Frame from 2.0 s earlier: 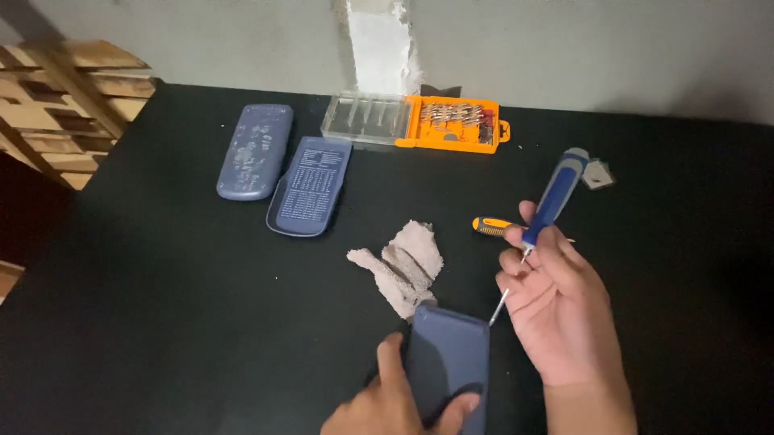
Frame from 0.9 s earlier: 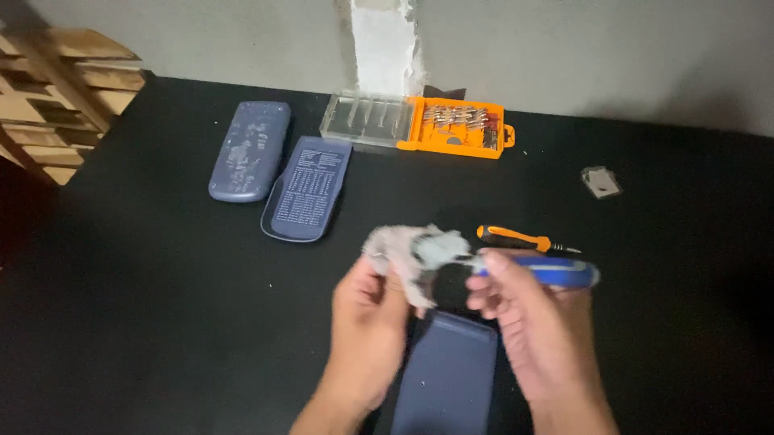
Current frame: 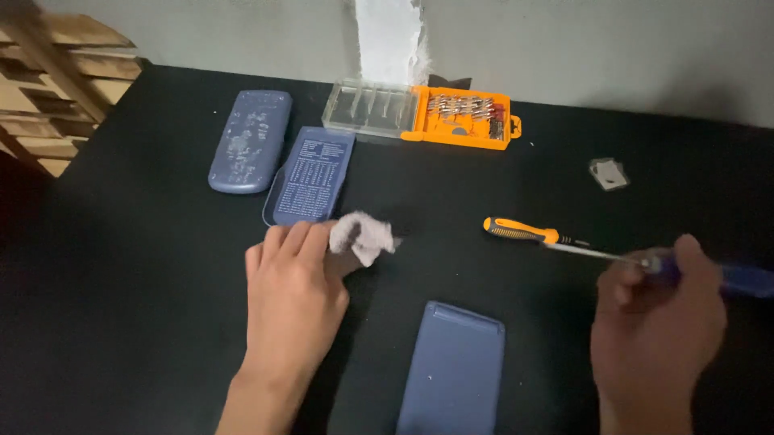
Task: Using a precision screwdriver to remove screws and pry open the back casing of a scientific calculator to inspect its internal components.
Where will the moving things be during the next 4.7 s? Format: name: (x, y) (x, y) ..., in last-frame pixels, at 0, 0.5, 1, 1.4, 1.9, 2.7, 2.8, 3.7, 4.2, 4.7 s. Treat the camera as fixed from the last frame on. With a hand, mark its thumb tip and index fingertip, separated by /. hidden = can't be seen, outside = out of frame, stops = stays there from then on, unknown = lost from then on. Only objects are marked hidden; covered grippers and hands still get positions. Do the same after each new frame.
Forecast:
blue and grey screwdriver: (677, 268) (580, 258) (578, 253) (577, 240) (561, 196) (571, 194) (570, 194) (500, 214) (492, 229) (507, 227)
small grey cloth: (360, 238) (290, 252) stops
blue calculator with smooth back: (452, 372) (452, 372) (457, 372) (438, 358) (435, 339) (436, 344) (436, 343) (430, 353) stops
left hand: (321, 266)/(340, 236) (462, 316)/(451, 276) (480, 368)/(474, 306) (452, 307)/(449, 270) (464, 314)/(448, 241) stops
right hand: (679, 251)/(662, 252) (598, 227)/(579, 210) (613, 228)/(580, 213) (611, 221)/(618, 187) (619, 145)/(559, 198) (608, 152)/(556, 219) (607, 150)/(550, 217) (573, 158)/(479, 214) (534, 178)/(484, 198) (555, 172)/(533, 154)

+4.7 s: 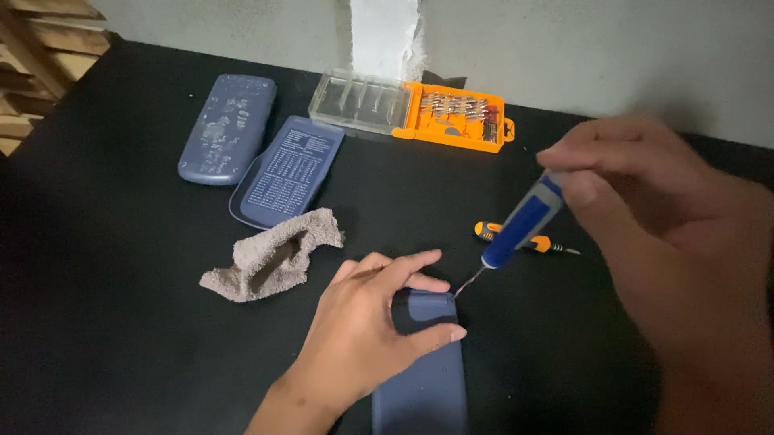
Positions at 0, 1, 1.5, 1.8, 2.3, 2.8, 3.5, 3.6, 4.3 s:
blue and grey screwdriver: (510, 238) (488, 236) (488, 229) (492, 232) (501, 231) stops
left hand: (455, 333)/(443, 252) (493, 250)/(505, 220) (499, 264)/(507, 206) (502, 269)/(504, 226) (498, 261)/(523, 216) (495, 262)/(520, 215) (492, 263)/(515, 214) (496, 264)/(508, 220) (464, 281)/(481, 230)

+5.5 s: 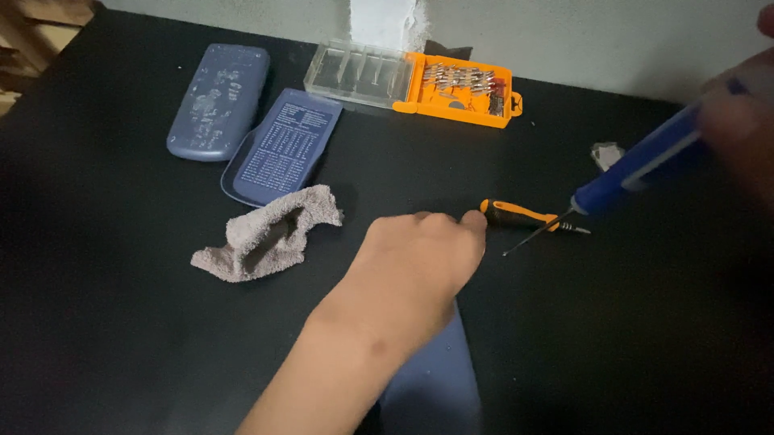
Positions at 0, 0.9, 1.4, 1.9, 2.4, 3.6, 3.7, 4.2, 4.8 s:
blue and grey screwdriver: (623, 176) (598, 182) (602, 182) (607, 183) (617, 182) (567, 195) (567, 193) (566, 195) (555, 189)
blue calculator with smooth back: (435, 369) (453, 378) (459, 376) (476, 363) (469, 343) (461, 336) stops
left hand: (423, 276)/(464, 246) (422, 292)/(448, 237) (429, 303)/(460, 228) (489, 245)/(492, 227) (477, 264)/(496, 236) (478, 307)/(485, 257) stops
right hand: (700, 116)/(698, 89) (652, 117)/(699, 28) (660, 118)/(703, 35) (665, 127)/(703, 39) (679, 125)/(707, 86) (604, 153)/(625, 91) (608, 156)/(626, 89) (595, 163)/(609, 99) (598, 147)/(582, 83)

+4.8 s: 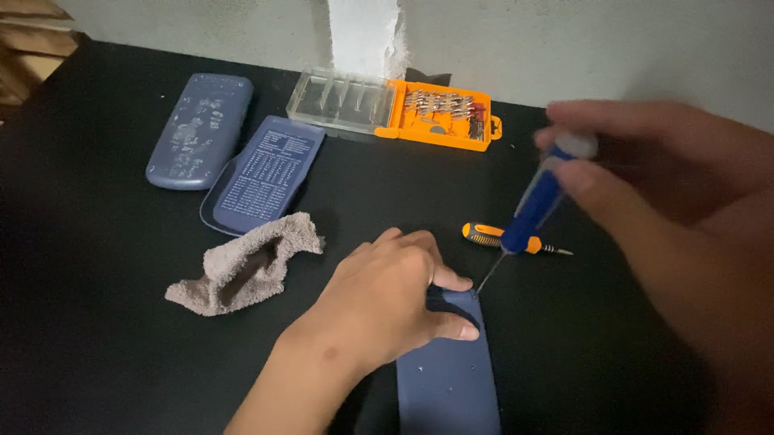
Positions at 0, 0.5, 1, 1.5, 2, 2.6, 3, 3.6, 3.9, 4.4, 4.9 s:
blue and grey screwdriver: (527, 217) (514, 214) (573, 192) (525, 273) (516, 275) (509, 280) (504, 283) (510, 280) (499, 286) (515, 290) (507, 283)
left hand: (461, 335)/(470, 286) (461, 334)/(471, 286) (462, 335)/(472, 285) (465, 335)/(471, 290) (465, 337)/(473, 291) (467, 340)/(469, 292) stops
right hand: (566, 176)/(547, 114) (538, 180)/(527, 115) (638, 143)/(616, 82) (486, 302)/(480, 309) (480, 302)/(476, 303) (486, 296)/(486, 304) (485, 294)/(481, 311) (476, 303)/(473, 306) (480, 301)/(479, 315) (483, 321)/(478, 302) (483, 298)/(478, 307)

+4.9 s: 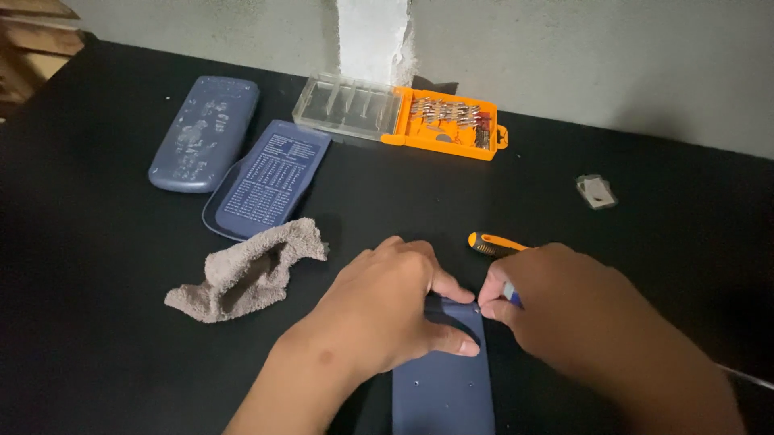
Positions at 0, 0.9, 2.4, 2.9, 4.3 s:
blue and grey screwdriver: (513, 295) (477, 277) (413, 265) (417, 251) (414, 246)
tiny metal screw: (478, 311) (429, 280) hidden hidden hidden
left hand: (470, 356)/(475, 308) (417, 358)/(429, 290) (434, 373)/(423, 309) stops
right hand: (488, 310)/(483, 319) (443, 278)/(439, 278) (462, 150)/(457, 228) (425, 171)/(378, 151) (420, 197)/(424, 161)

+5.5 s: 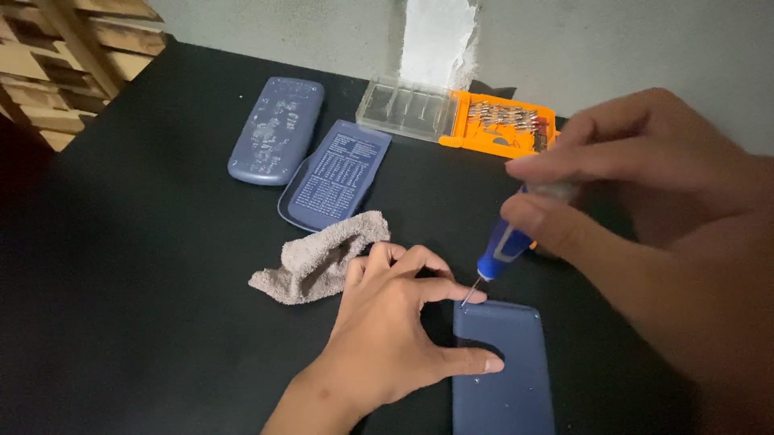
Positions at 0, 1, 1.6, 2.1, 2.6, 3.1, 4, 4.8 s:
blue and grey screwdriver: (503, 247) (500, 223) (506, 235) (501, 224) (502, 233) (503, 234) (499, 229) (501, 238)
right hand: (527, 209)/(517, 162) (541, 189)/(515, 134) (525, 190)/(534, 148) (543, 175)/(512, 132) (526, 192)/(532, 133) (525, 212)/(522, 149) (530, 203)/(527, 151) (531, 212)/(534, 158)

